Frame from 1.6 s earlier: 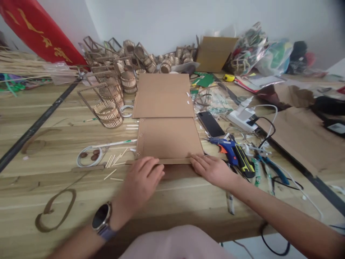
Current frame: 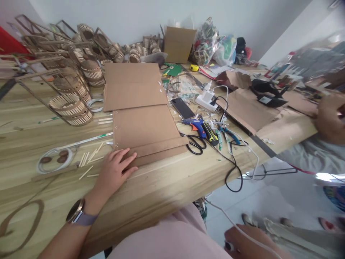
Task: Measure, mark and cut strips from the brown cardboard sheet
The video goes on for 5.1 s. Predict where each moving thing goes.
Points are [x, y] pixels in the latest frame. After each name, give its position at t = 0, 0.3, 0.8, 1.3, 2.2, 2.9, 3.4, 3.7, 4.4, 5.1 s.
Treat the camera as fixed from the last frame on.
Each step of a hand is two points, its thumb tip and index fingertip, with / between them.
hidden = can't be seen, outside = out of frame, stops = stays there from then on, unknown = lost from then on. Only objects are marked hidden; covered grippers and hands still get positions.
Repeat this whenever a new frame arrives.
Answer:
black and clear pen: hidden [239, 240] [197, 159] [198, 142] [175, 116] [178, 108] [176, 147] [179, 147] [181, 146] [183, 146]
left hand: [136, 166]/[136, 156] [136, 166]/[136, 155] [135, 166]/[136, 154] [135, 166]/[137, 155] [134, 166]/[137, 154] [132, 167]/[135, 156] [124, 162]/[131, 158] [122, 164]/[129, 161] [117, 166]/[122, 167] [115, 167]/[122, 169]

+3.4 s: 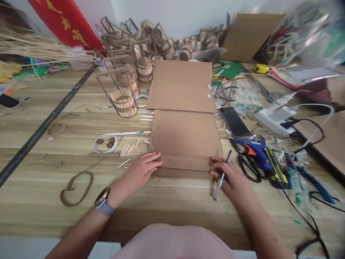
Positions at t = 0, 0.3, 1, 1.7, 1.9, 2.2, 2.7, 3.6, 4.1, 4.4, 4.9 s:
black and clear pen: [222, 176] [226, 177] [230, 177] [232, 178] [232, 177] [237, 176] [239, 179] stops
left hand: [156, 166]/[163, 164] [154, 168]/[161, 166] [149, 168]/[153, 169] stops
right hand: [213, 171]/[212, 170] [214, 173]/[214, 170] [217, 177]/[216, 170] [220, 175]/[217, 170] [221, 174]/[218, 171] [228, 174]/[225, 177] [233, 176]/[229, 179] stops

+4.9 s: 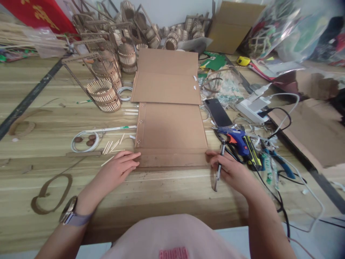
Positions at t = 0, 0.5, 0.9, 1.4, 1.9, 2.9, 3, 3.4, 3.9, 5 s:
left hand: [135, 165]/[140, 166] [135, 165]/[141, 165] [132, 164]/[142, 164] [131, 164]/[142, 164] [131, 164]/[142, 164] [141, 156]/[162, 162] [149, 154]/[172, 162] [156, 153]/[181, 163] [151, 154]/[173, 159] [151, 155]/[173, 159]
right hand: [217, 165]/[212, 168] [218, 167]/[206, 161] [220, 169]/[204, 161] stops

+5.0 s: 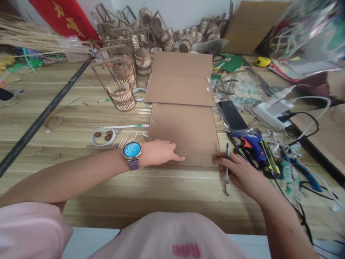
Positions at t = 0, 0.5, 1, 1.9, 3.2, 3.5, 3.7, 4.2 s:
black and clear pen: [227, 168] [227, 169] [230, 192] [200, 181] [169, 181] [162, 180] [161, 180] [181, 182]
left hand: [162, 153]/[184, 159] [168, 151]/[190, 160] [163, 152]/[191, 160] unknown
right hand: [228, 169]/[214, 165] [228, 169]/[214, 165] [209, 177]/[199, 172] [184, 173]/[180, 172] [156, 175]/[149, 171] [152, 175]/[143, 168] [151, 174]/[140, 165] [169, 174]/[162, 170]

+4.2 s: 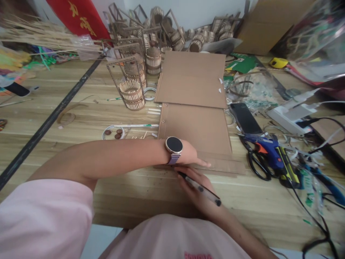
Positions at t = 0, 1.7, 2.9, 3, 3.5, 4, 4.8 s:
narrow cardboard strip: [202, 163] hidden [200, 144] [197, 143] [194, 140] [193, 129] [189, 128]
black and clear pen: [197, 186] [220, 181] [208, 131] stops
yellow and black utility knife: [288, 168] [288, 168] [288, 168] [288, 168] [288, 168] [288, 159] [294, 173]
right hand: [180, 176]/[173, 172] [200, 175]/[196, 173] [254, 156]/[248, 155] [259, 162]/[253, 161] [264, 165]/[256, 164] [293, 162]/[285, 161] [277, 156]/[282, 159]

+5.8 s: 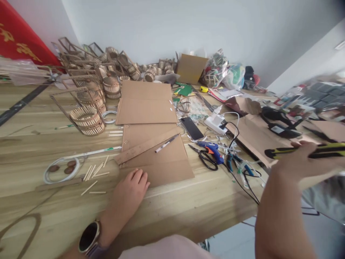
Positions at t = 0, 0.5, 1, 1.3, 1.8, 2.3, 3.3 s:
yellow and black utility knife: [307, 152] [173, 171] [168, 178] [169, 181] [160, 179] [159, 179] [155, 180]
left hand: [145, 181]/[145, 175] [136, 175]/[139, 173] [136, 175]/[139, 173] [138, 175]/[140, 172] [143, 167]/[143, 166] [143, 168]/[147, 162] [147, 172]/[151, 159]
right hand: [303, 137]/[303, 127] [168, 160]/[165, 157] [163, 171]/[158, 162] [163, 174]/[159, 170] [160, 181]/[164, 182] [160, 182]/[163, 182] [170, 178]/[161, 180]

